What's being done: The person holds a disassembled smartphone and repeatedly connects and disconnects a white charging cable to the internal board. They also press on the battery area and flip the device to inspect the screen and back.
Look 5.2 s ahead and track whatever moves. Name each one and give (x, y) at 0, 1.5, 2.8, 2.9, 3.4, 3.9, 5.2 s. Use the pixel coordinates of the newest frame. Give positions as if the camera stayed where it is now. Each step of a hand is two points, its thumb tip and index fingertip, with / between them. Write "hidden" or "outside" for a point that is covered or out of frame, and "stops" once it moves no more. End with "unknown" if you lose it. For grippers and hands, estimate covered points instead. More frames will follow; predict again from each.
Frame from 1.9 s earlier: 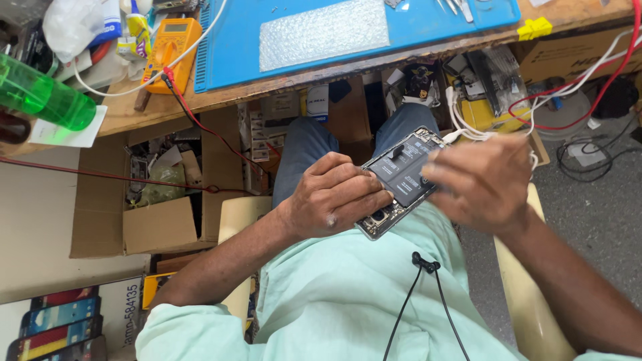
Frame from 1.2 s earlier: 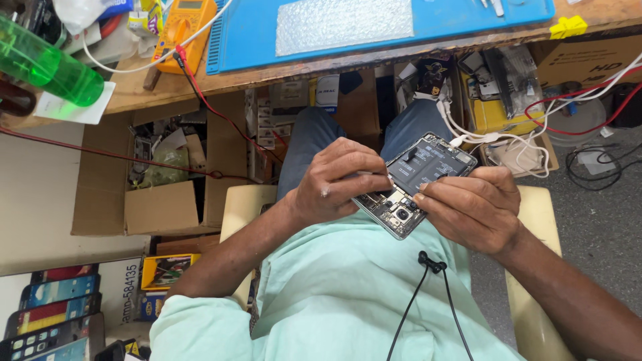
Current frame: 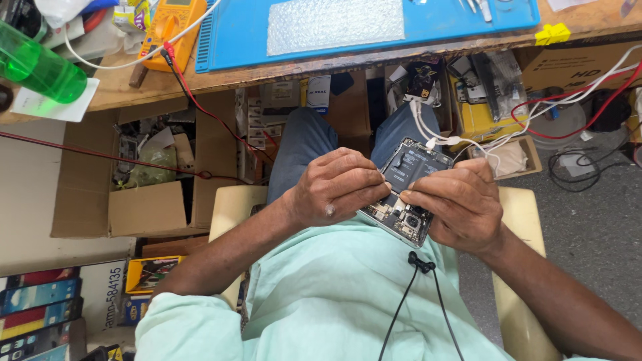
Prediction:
black smartphone with back cover removed: (406, 192) (441, 154) (420, 128) (418, 130) (416, 128) (415, 127) (421, 110)
white charging cable: (439, 139) (434, 202) (445, 197) (444, 202) (439, 200) (439, 201) (427, 191)
left hand: (383, 194)/(390, 185) (431, 155)/(419, 148) (407, 118)/(407, 100) (412, 114)/(418, 93) (411, 115)/(414, 90) (411, 109)/(410, 91) (415, 91)/(409, 72)
right hand: (413, 200)/(405, 197) (440, 160)/(465, 110) (425, 163)/(431, 137) (423, 163)/(427, 150) (423, 161)/(425, 146) (422, 160)/(424, 143) (441, 133)/(442, 119)

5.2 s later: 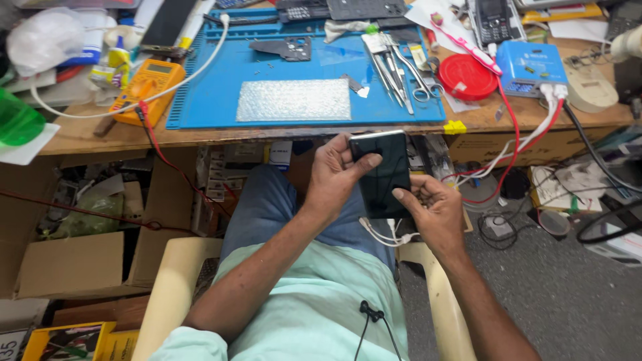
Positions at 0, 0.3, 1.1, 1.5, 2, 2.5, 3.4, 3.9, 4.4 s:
black smartphone with back cover removed: (382, 173) (382, 188) (384, 231) (385, 235) (382, 240) (383, 251) (391, 281) (404, 167) (403, 164)
white charging cable: (386, 239) (394, 221) (409, 164) (408, 169) (401, 183) (398, 190) (410, 185) (390, 235) (393, 229)
left hand: (377, 159)/(373, 144) (373, 187)/(372, 177) (371, 251)/(376, 252) (371, 253)/(377, 257) (363, 239)/(355, 237) (362, 264)/(354, 265) (363, 288)/(362, 287) (389, 187)/(385, 152) (387, 194)/(377, 193)
right hand: (397, 193)/(398, 182) (399, 199)/(408, 183) (400, 222)/(408, 233) (392, 245)/(390, 251) (384, 251)/(382, 255) (384, 255)/(383, 253) (405, 233)/(396, 220) (386, 212)/(388, 196) (384, 213)/(384, 193)

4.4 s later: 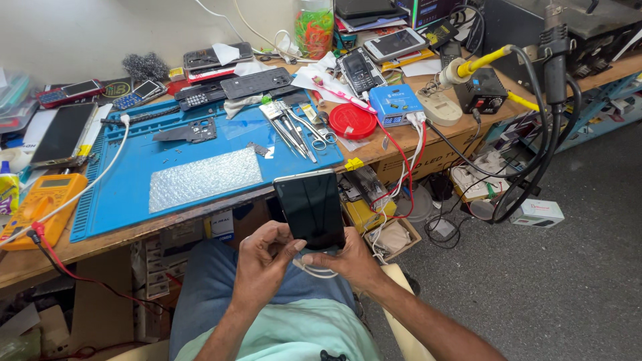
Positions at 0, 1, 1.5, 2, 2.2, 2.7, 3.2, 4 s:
black smartphone with back cover removed: (310, 211) (313, 201) (298, 205) (256, 199) (257, 200) (213, 196) (277, 261) (288, 266)
white charging cable: (319, 273) (324, 280) (314, 273) (305, 266) (311, 272) (305, 257) (309, 243) (358, 241)
left hand: (303, 243)/(294, 244) (310, 224)/(311, 216) (314, 224)/(262, 183) (266, 224)/(223, 195) (267, 225)/(250, 202) (195, 217)/(194, 199) (248, 249)/(295, 240) (265, 257)/(301, 249)
right hand: (306, 260)/(303, 241) (307, 253)/(312, 227) (311, 239)/(319, 215) (299, 249)/(301, 245) (301, 246)/(303, 250) (306, 237)/(302, 234) (310, 236)/(308, 221) (303, 251)/(291, 228)

